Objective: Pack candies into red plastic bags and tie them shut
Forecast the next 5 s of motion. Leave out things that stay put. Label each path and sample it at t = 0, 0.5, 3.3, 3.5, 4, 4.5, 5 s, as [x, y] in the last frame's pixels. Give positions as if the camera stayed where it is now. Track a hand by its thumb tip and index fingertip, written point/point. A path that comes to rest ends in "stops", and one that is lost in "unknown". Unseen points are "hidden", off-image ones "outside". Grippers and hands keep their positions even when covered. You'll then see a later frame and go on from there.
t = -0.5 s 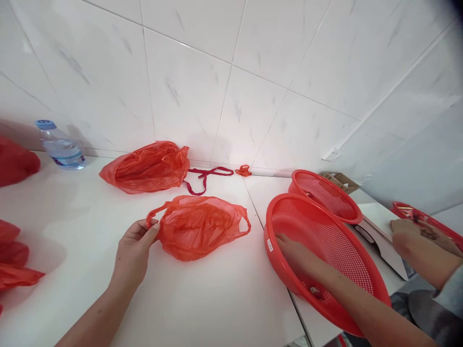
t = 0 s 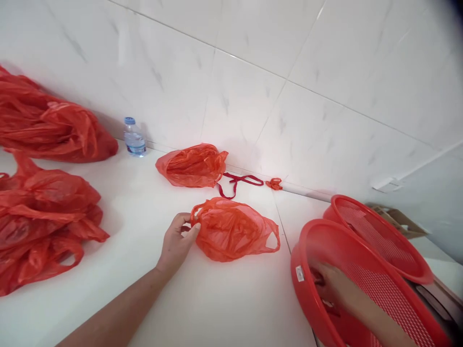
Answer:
red plastic bag: [233, 231] [231, 230] [232, 229] [232, 229] [229, 227] [232, 228] [239, 221]
handful of wrapped candies: hidden [267, 228] [225, 226] [225, 226] [225, 226] [225, 226] [237, 229]
few wrapped candies: [331, 308] hidden [339, 271] [320, 278] [240, 227] [228, 238] hidden
left hand: [198, 224]/[199, 223] [200, 225]/[201, 225] [201, 223]/[201, 222] [200, 224]/[200, 224] [199, 224]/[200, 225] [202, 223]/[191, 204] [212, 187]/[208, 192]

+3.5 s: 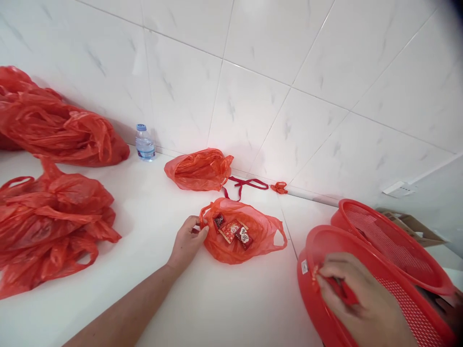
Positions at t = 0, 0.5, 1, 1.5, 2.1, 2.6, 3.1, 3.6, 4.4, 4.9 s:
red plastic bag: [239, 232] [235, 231] [238, 231] [246, 224] [256, 237] [251, 231] [237, 227] [237, 215] [234, 216] [232, 220]
handful of wrapped candies: [232, 231] [232, 231] [232, 231] [244, 232] hidden hidden hidden hidden hidden hidden
few wrapped candies: [329, 283] [246, 231] [235, 242] hidden hidden hidden hidden hidden hidden hidden
left hand: [207, 227]/[207, 227] [207, 227]/[207, 227] [209, 226]/[199, 207] [220, 190]/[216, 195] [212, 170]/[208, 174] [205, 184]/[202, 171] unknown
right hand: [323, 278]/[324, 279] [247, 236]/[242, 230] [273, 239]/[289, 228] [285, 223]/[279, 225] [327, 212]/[318, 212] [308, 216]/[306, 205] [259, 229]/[267, 210] [263, 206]/[257, 203] [243, 200]/[238, 200] [242, 199]/[236, 198]

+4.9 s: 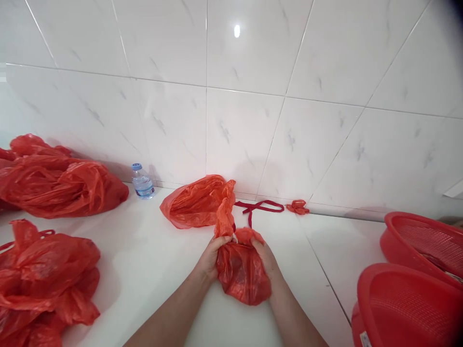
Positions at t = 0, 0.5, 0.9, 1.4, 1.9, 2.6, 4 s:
red plastic bag: [242, 269] [239, 262] [238, 269] [237, 270] [238, 269] [235, 267] [236, 255]
left hand: [231, 238]/[231, 240] [220, 225]/[224, 233] [236, 234]/[234, 234] [234, 235]/[230, 218] [232, 234]/[238, 233] [229, 235]/[230, 230] [203, 224]/[209, 222]
right hand: [251, 237]/[245, 235] [260, 220]/[244, 226] [235, 233]/[230, 225] [234, 230]/[233, 228] [253, 223]/[236, 229] [235, 236]/[234, 237] [287, 223]/[283, 230]

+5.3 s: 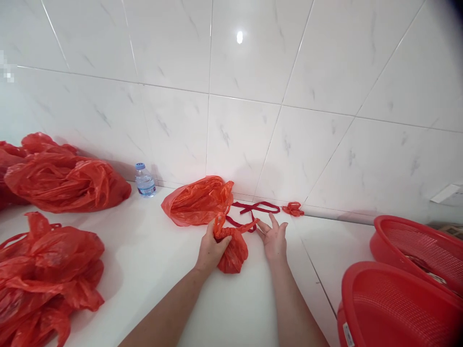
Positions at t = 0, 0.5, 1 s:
red plastic bag: [231, 248] [227, 242] [199, 282]
left hand: [229, 235]/[220, 218] [225, 230]/[216, 220] [192, 268]/[179, 249]
right hand: [287, 223]/[272, 213] [255, 222]/[273, 211] [261, 224]/[272, 214]

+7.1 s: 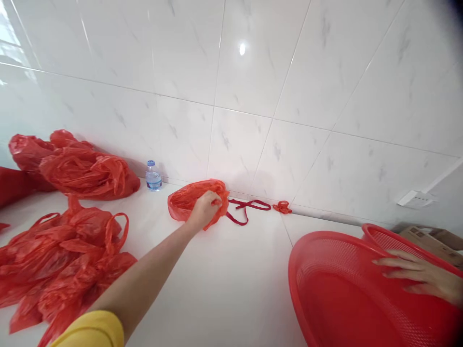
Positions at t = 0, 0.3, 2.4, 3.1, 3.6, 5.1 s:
bundle of red plastic bags: [197, 201] [214, 230] [218, 207] [213, 204] stops
red plastic bag: hidden hidden [210, 248] [228, 271] [231, 273] [227, 319]
left hand: [217, 204]/[221, 205] [229, 263]/[237, 242] [209, 250]/[210, 245] [221, 227]/[224, 223] [245, 256]/[249, 236] [227, 243]/[226, 228]

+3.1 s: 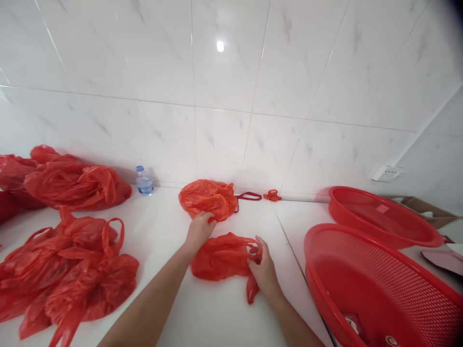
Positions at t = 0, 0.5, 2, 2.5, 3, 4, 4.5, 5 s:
red plastic bag: [224, 257] [225, 257] [219, 288] [234, 257] [231, 265] [232, 247] [228, 247] [226, 245]
left hand: [215, 220]/[217, 216] [237, 241]/[240, 223] [215, 227]/[213, 215] [188, 242]/[193, 232] [215, 254]/[220, 239] [221, 260]/[233, 248] [222, 264]/[229, 247] unknown
right hand: [250, 256]/[256, 237] [258, 261]/[259, 237] [230, 269]/[222, 282] unknown

